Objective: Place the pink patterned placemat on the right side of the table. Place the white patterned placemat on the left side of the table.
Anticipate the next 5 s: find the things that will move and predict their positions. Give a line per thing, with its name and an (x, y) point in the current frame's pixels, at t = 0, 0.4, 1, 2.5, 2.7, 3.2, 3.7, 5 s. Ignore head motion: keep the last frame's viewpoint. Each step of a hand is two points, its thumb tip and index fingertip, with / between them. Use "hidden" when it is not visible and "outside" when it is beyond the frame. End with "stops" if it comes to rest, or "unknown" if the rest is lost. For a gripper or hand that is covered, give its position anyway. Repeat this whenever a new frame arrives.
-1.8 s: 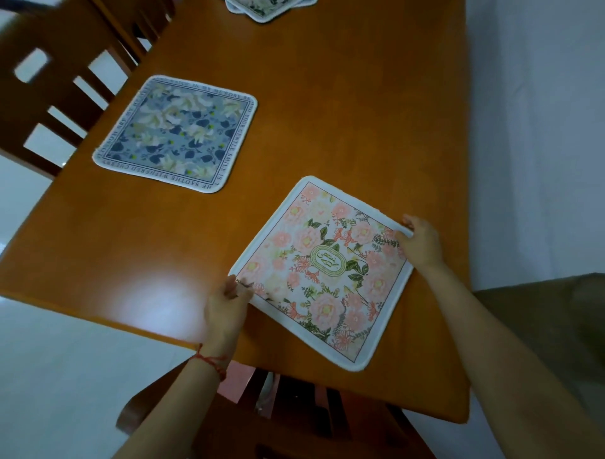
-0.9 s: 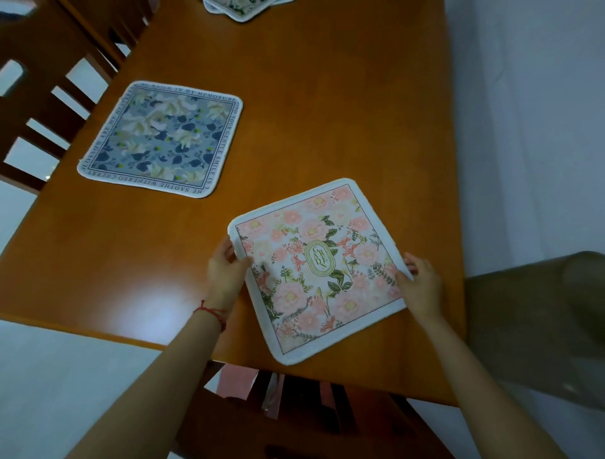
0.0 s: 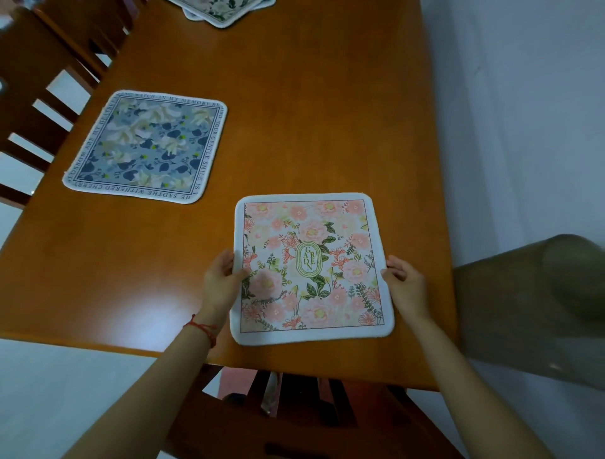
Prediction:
pink floral placemat: (309, 258) (310, 257) (312, 257) (315, 253) (317, 252) (318, 242) stops
left hand: (248, 268)/(247, 254) (248, 257)/(250, 241) (248, 262)/(241, 241) (249, 270)/(249, 250) (251, 274)/(242, 251) (237, 301)/(230, 269) (202, 384)/(191, 347) outside
right hand: (384, 269)/(390, 255) (385, 280)/(392, 265) (386, 282)/(393, 267) (379, 289)/(385, 272) (370, 290)/(382, 273) (322, 310)/(333, 284) (306, 377)/(322, 328) outside

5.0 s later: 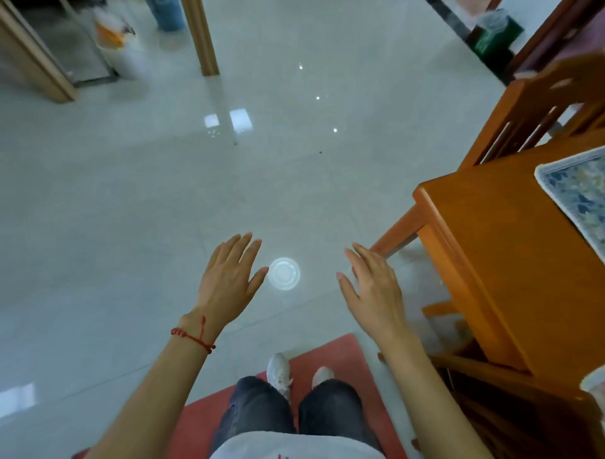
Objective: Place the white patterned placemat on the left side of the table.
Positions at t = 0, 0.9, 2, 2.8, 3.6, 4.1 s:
left hand: (268, 258)/(252, 251) (244, 115)/(231, 128) (345, 12)/(340, 22) outside/(438, 10) outside/(537, 3) outside/(591, 1)
right hand: (340, 272)/(346, 254) (300, 122)/(306, 116) (383, 41)/(395, 45) (476, 24)/(486, 36) (582, 12)/(582, 31) outside

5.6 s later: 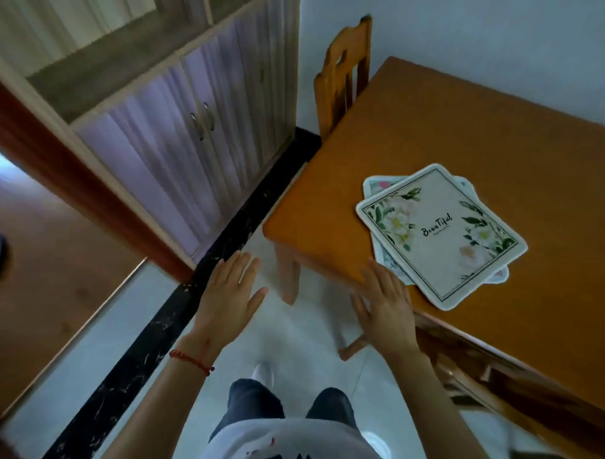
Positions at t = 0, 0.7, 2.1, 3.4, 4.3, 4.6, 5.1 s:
white floral "Beautiful" placemat: (438, 228) (438, 228) (435, 228) (433, 222) (357, 209) (284, 210) (177, 228)
left hand: (266, 277)/(250, 271) (349, 212)/(338, 199) (406, 198)/(409, 181) (394, 180)/(394, 176) (292, 180)/(290, 174) (210, 194)/(206, 189) (88, 230)/(85, 224)
right hand: (354, 289)/(363, 273) (419, 253)/(434, 248) (468, 264)/(482, 261) (503, 250)/(506, 251) (442, 206)/(442, 199) (363, 190)/(360, 188) (250, 187)/(249, 198)

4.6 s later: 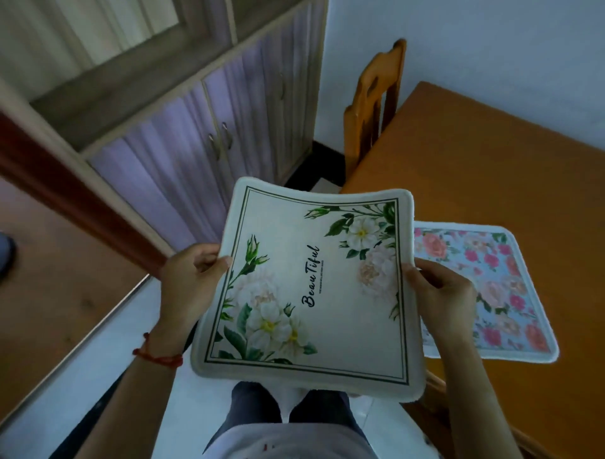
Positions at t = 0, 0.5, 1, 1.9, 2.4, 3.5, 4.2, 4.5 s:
white floral "Beautiful" placemat: (312, 277) (169, 298) (173, 213) (238, 79) (290, 51) (369, 19) (432, 50) (451, 65)
left hand: (230, 256)/(226, 248) (90, 296)/(87, 288) (99, 213)/(97, 208) (197, 71)/(197, 61) (253, 41)/(256, 34) (347, 6)/(351, 4) (421, 32)/(426, 29) (449, 50)/(454, 48)
right hand: (407, 264)/(403, 260) (276, 253)/(274, 267) (265, 185)/(266, 184) (314, 94)/(316, 91) (355, 67)/(357, 68) (418, 43)/(421, 45) (472, 86)/(476, 89) (478, 106)/(485, 105)

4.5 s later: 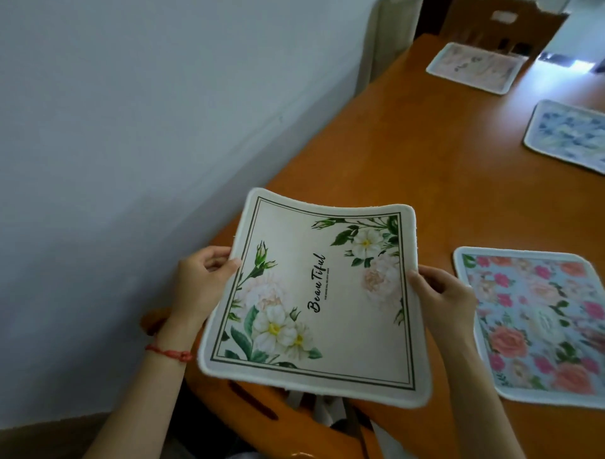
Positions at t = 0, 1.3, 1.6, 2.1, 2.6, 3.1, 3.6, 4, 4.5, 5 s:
white floral "Beautiful" placemat: (318, 285) (334, 267) (335, 268) (340, 269) (343, 269) (343, 266) (343, 266) (341, 266) (342, 267) (346, 263)
left hand: (238, 259)/(237, 251) (288, 231)/(287, 226) (289, 233)/(287, 227) (306, 222)/(304, 216) (321, 215)/(320, 210) (280, 228)/(275, 218) (278, 259)/(269, 241) (289, 241)/(282, 222) (288, 248)/(285, 231) (299, 241)/(296, 225)
right hand: (409, 271)/(410, 262) (398, 285)/(402, 286) (396, 287)/(400, 290) (393, 304)/(400, 309) (381, 318)/(385, 325) (417, 297)/(434, 298) (415, 283)/(432, 277) (409, 307)/(425, 307) (404, 295)/(421, 295) (394, 304)/(413, 303)

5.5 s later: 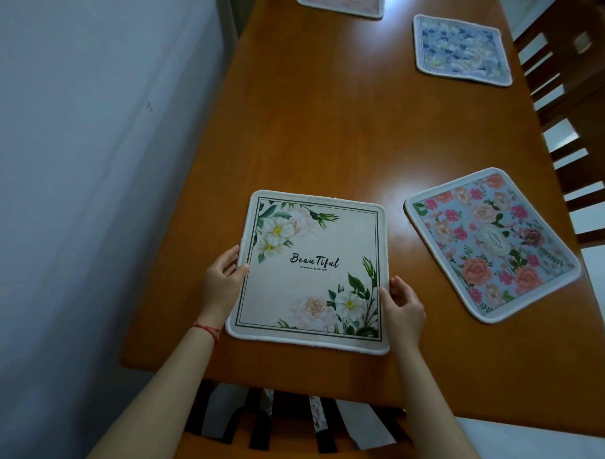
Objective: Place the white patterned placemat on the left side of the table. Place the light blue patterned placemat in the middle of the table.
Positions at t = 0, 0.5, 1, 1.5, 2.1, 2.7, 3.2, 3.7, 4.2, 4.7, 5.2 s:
left hand: (248, 263)/(239, 244) (240, 269)/(230, 248) (243, 275)/(234, 254) (243, 275)/(236, 253) (244, 274)/(238, 254) (319, 274)/(303, 251) (472, 349)/(429, 306) outside/(577, 389) outside/(586, 373) (576, 310)/(520, 297) (530, 270)/(479, 267)
right hand: (380, 287)/(395, 276) (371, 291)/(386, 277) (376, 293)/(390, 280) (377, 294)/(391, 282) (377, 293)/(391, 281) (399, 305)/(417, 285) (525, 388)/(545, 368) outside outside outside outside

